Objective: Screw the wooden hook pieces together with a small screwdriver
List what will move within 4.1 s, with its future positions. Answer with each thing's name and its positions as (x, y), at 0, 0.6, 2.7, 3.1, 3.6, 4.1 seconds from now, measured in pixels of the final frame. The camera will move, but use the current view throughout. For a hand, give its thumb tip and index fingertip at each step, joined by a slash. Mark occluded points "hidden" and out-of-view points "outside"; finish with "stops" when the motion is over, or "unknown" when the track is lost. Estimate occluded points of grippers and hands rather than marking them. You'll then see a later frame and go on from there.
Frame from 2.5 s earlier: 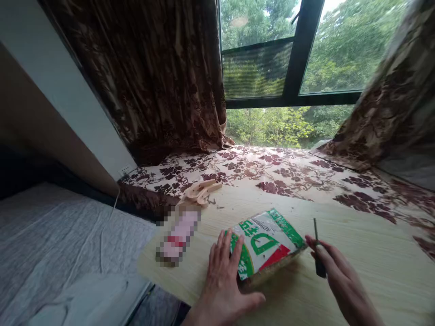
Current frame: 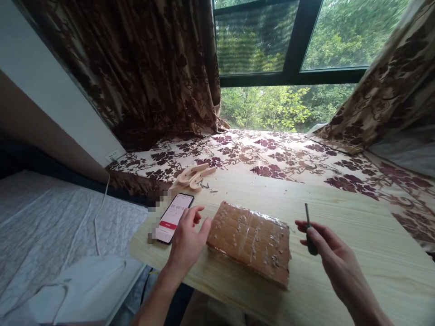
taped cardboard box: (249, 242) (253, 255) (252, 238) (252, 238) (252, 238) (254, 251)
small black-handled screwdriver: (310, 233) (313, 246) hidden (304, 230) (300, 241) (304, 239)
wooden hook with two holes: (189, 175) (189, 175) (187, 171) (222, 184) (253, 234) (263, 237)
left hand: (209, 217)/(205, 208) (235, 231)/(226, 212) (186, 172)/(183, 171) (213, 187)/(211, 193) (237, 231)/(236, 238) (242, 204)/(243, 200)
right hand: (307, 227)/(300, 224) (311, 243)/(302, 240) unknown

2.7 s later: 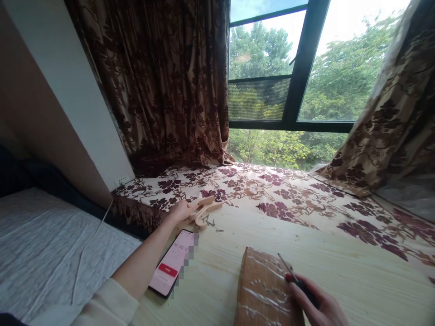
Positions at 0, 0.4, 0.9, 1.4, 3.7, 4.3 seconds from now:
taped cardboard box: (266, 292) (266, 292) (266, 292) (272, 317) outside outside
small black-handled screwdriver: hidden (329, 293) (326, 310) (331, 307) (340, 323) (325, 289)
wooden hook with two holes: (197, 205) (233, 224) (268, 293) (280, 297) outside (272, 302)
left hand: (195, 206)/(193, 203) (225, 227)/(222, 233) (252, 286)/(251, 296) (254, 249)/(255, 243) outside/(249, 314) (246, 300)/(247, 292)

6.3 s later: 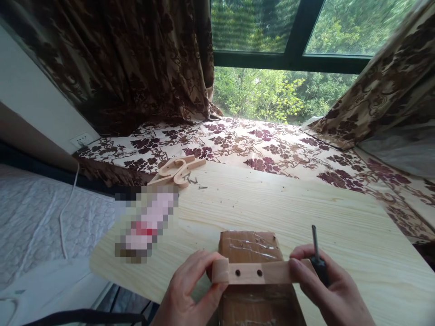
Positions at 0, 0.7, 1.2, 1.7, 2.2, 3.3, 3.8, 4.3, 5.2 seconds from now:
small black-handled screwdriver: (318, 260) (319, 258) (319, 256) (312, 242) (321, 251) hidden (309, 214) (300, 215) (301, 220)
wooden hook with two holes: (255, 273) (255, 277) (255, 270) (254, 254) (257, 261) (257, 269) (254, 229) (250, 232) (252, 236)
left hand: (223, 280)/(225, 268) (225, 279)/(225, 270) (223, 273)/(226, 262) (223, 262)/(226, 255) (225, 265)/(229, 257) (226, 271)/(230, 264) (225, 229)/(227, 220) (225, 228)/(226, 222) (227, 236)/(228, 232)

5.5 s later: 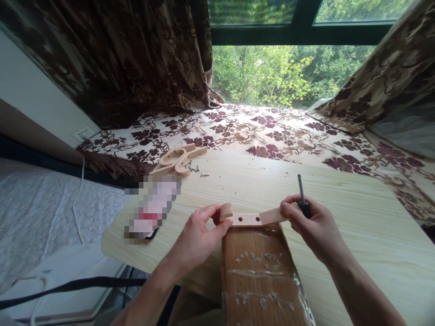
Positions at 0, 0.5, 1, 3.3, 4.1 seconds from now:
small black-handled screwdriver: (303, 201) (312, 197) (303, 203) (321, 227) (300, 207)
wooden hook with two holes: (254, 218) (256, 215) (253, 220) (256, 238) (250, 224)
left hand: (229, 219)/(230, 213) (231, 214)/(232, 209) (228, 220)/(230, 213) (221, 235)/(228, 233) (226, 223)/(228, 222)
right hand: (281, 203)/(284, 207) (287, 199)/(288, 201) (283, 205)/(284, 208) (290, 222)/(292, 227) (276, 210)/(283, 218)

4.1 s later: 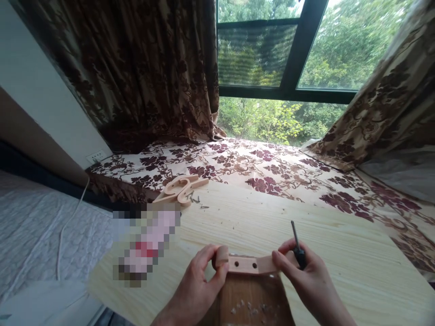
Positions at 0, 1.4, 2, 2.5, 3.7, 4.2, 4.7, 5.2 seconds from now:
small black-handled screwdriver: (298, 248) (295, 244) (294, 241) (294, 243) (322, 265) (292, 278) (287, 272) (288, 272)
wooden hook with two holes: (249, 264) (249, 264) (262, 262) (265, 263) (269, 260) (272, 258) (271, 258) (269, 265)
small metal screw: (204, 207) hidden (257, 263) (259, 264) hidden hidden hidden hidden
right hand: (275, 250)/(283, 259) (275, 250)/(281, 257) (274, 250)/(281, 256) (276, 249)/(281, 255) (320, 274)/(305, 267) (298, 281)/(289, 291) (295, 274)/(286, 288) (297, 276)/(290, 290)

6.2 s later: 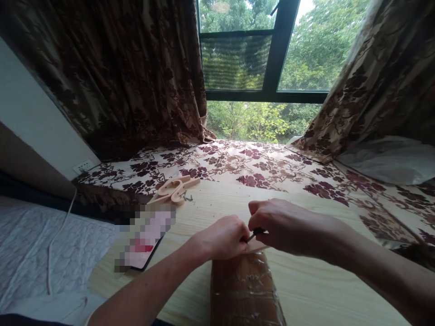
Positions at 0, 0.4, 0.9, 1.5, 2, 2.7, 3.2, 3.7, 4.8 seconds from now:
small black-handled screwdriver: (256, 233) (255, 229) (256, 226) (253, 226) (253, 225) (250, 225) (251, 222) stops
left hand: (248, 244)/(242, 254) (244, 243)/(243, 253) (245, 243)/(243, 252) (246, 242)/(243, 252) (246, 242)/(244, 252) (248, 240)/(246, 247) (248, 241)/(245, 245) (246, 240)/(246, 247) (248, 241)/(244, 249)
right hand: (266, 234)/(262, 244) (262, 228)/(263, 232) (262, 224)/(254, 227) (262, 227)/(255, 233) (262, 223)/(259, 230) (258, 225)/(256, 228) (255, 226)/(257, 229) (251, 224)/(256, 228) (259, 223)/(254, 219)

